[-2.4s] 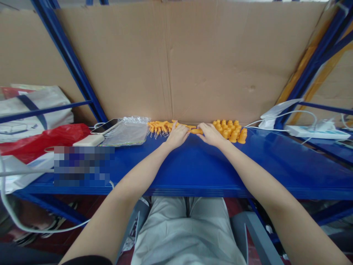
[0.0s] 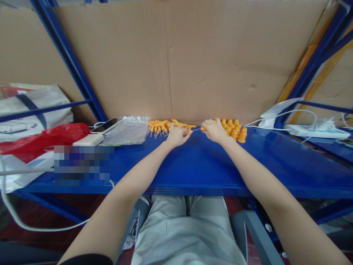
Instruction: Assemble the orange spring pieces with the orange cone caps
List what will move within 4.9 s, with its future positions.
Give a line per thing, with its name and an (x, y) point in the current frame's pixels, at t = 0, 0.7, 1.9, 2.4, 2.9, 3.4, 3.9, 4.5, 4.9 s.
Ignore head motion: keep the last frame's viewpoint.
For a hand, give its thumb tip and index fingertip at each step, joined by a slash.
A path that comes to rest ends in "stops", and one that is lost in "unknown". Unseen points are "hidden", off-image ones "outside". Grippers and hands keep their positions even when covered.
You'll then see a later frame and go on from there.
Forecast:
orange spring piece: (189, 131) (181, 126) hidden hidden hidden hidden hidden hidden hidden
orange cone cap: (204, 129) (215, 137) (214, 135) stops
left hand: (191, 132)/(187, 136) (180, 126)/(183, 125) (183, 133)/(178, 126) (183, 132)/(180, 127) (168, 119)/(163, 111) (131, 133)/(121, 129) (143, 126)/(132, 121) (176, 135)/(177, 129) (176, 133)/(181, 132)
right hand: (203, 130)/(201, 129) (211, 131)/(214, 132) (215, 133)/(215, 128) (204, 139)/(196, 137) stops

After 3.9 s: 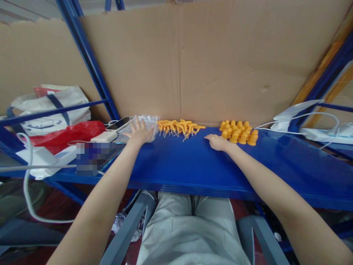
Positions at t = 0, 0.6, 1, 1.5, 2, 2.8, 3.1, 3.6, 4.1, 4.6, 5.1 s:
orange cone cap: (224, 135) (224, 135) (224, 135) (224, 135) (224, 135) (224, 135) (223, 135) (221, 137) (214, 138) (215, 133) (213, 133)
left hand: (153, 125)/(143, 120) (183, 135)/(184, 129) (184, 133)/(189, 132) (183, 133)/(188, 134) (181, 124)/(185, 125) (191, 131)/(194, 126) (190, 134)/(195, 131) (192, 135)/(192, 132) (189, 137)/(194, 132) (190, 134)/(191, 132) (189, 132)/(189, 129)
right hand: (211, 141)/(203, 137) (210, 140)/(203, 137) (210, 140)/(203, 137) (210, 140)/(203, 137) (210, 141)/(202, 137) (210, 140)/(205, 138) (217, 130)/(215, 129) (222, 131)/(220, 130) (213, 134)/(212, 129) (215, 135)/(214, 130) (214, 135)/(211, 131)

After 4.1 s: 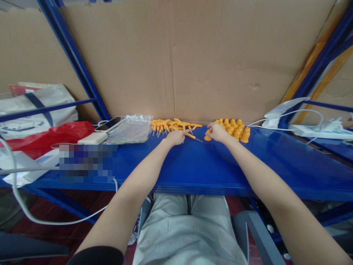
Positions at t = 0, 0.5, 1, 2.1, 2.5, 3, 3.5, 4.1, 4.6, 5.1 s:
orange cone cap: (208, 136) (209, 131) (207, 131) (202, 130) stops
left hand: (183, 136)/(188, 131) (184, 133)/(185, 131) (183, 131)/(184, 128) (189, 132)/(186, 128) stops
right hand: (207, 133)/(206, 127) (209, 134)/(208, 129) (208, 133)/(205, 130) (202, 133)/(197, 125) (201, 129)/(203, 126) (202, 134)/(201, 127) (201, 122)/(204, 134) (202, 131)/(201, 128) stops

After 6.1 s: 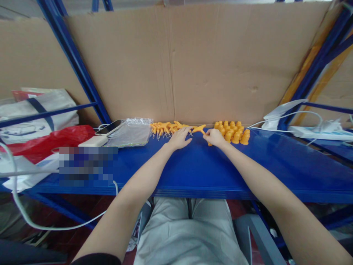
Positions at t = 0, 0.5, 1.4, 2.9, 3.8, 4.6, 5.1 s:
orange spring piece: (199, 130) (205, 135) (208, 129) (211, 128) (211, 128) (211, 128) hidden
orange cone cap: (209, 141) (215, 143) (213, 137) (215, 133) (215, 133) hidden hidden
orange spring piece: hidden hidden hidden (189, 133) (196, 146) (193, 136) (192, 134)
orange cone cap: hidden (230, 134) (230, 134) (228, 138) (224, 139) (214, 134) (205, 133)
left hand: (190, 138)/(193, 128) (193, 142)/(193, 138) (190, 140)/(190, 136) (188, 137)/(191, 139) (197, 148)/(195, 142) (190, 137)/(189, 137) (190, 136)/(189, 133)
right hand: (204, 135)/(205, 137) (208, 138)/(210, 134) (211, 136)/(210, 132) (227, 129)/(225, 127) (223, 134)/(223, 130) (214, 139)/(212, 135) (205, 136)/(201, 132)

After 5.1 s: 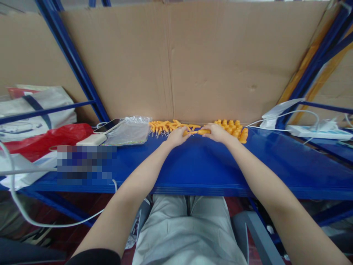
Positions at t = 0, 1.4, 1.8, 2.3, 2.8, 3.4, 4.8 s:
right hand: (204, 135)/(200, 131) (203, 132)/(201, 128) (204, 122)/(203, 136) (201, 127)/(203, 133) (200, 131)/(202, 130) (202, 124)/(203, 135) (200, 129)/(202, 131)

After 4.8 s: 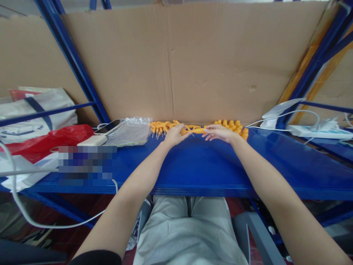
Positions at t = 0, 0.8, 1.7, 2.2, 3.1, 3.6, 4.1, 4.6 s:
orange spring piece: (186, 131) (204, 126) (207, 126) (207, 126) (207, 126) (207, 126) hidden hidden
orange cone cap: (199, 131) (211, 129) (210, 132) (210, 132) hidden hidden hidden hidden
orange spring piece: hidden (182, 133) (181, 131) (180, 124) (180, 133) (186, 131) (188, 134) (192, 132)
orange cone cap: hidden hidden hidden (224, 133) (211, 139) (204, 132) stops
left hand: (189, 133)/(186, 130) (178, 139)/(185, 138) (180, 133)/(184, 134) (181, 127)/(184, 126) (179, 132)/(182, 131) (185, 134)/(189, 132) (185, 136)/(187, 136) (190, 133)/(192, 133)
right hand: (200, 129)/(202, 132) (209, 130)/(207, 128) (210, 131)/(209, 130) (224, 130)/(221, 126) (209, 141)/(209, 140) (206, 136)/(202, 133) (203, 136)/(198, 133) (203, 135)/(196, 131)

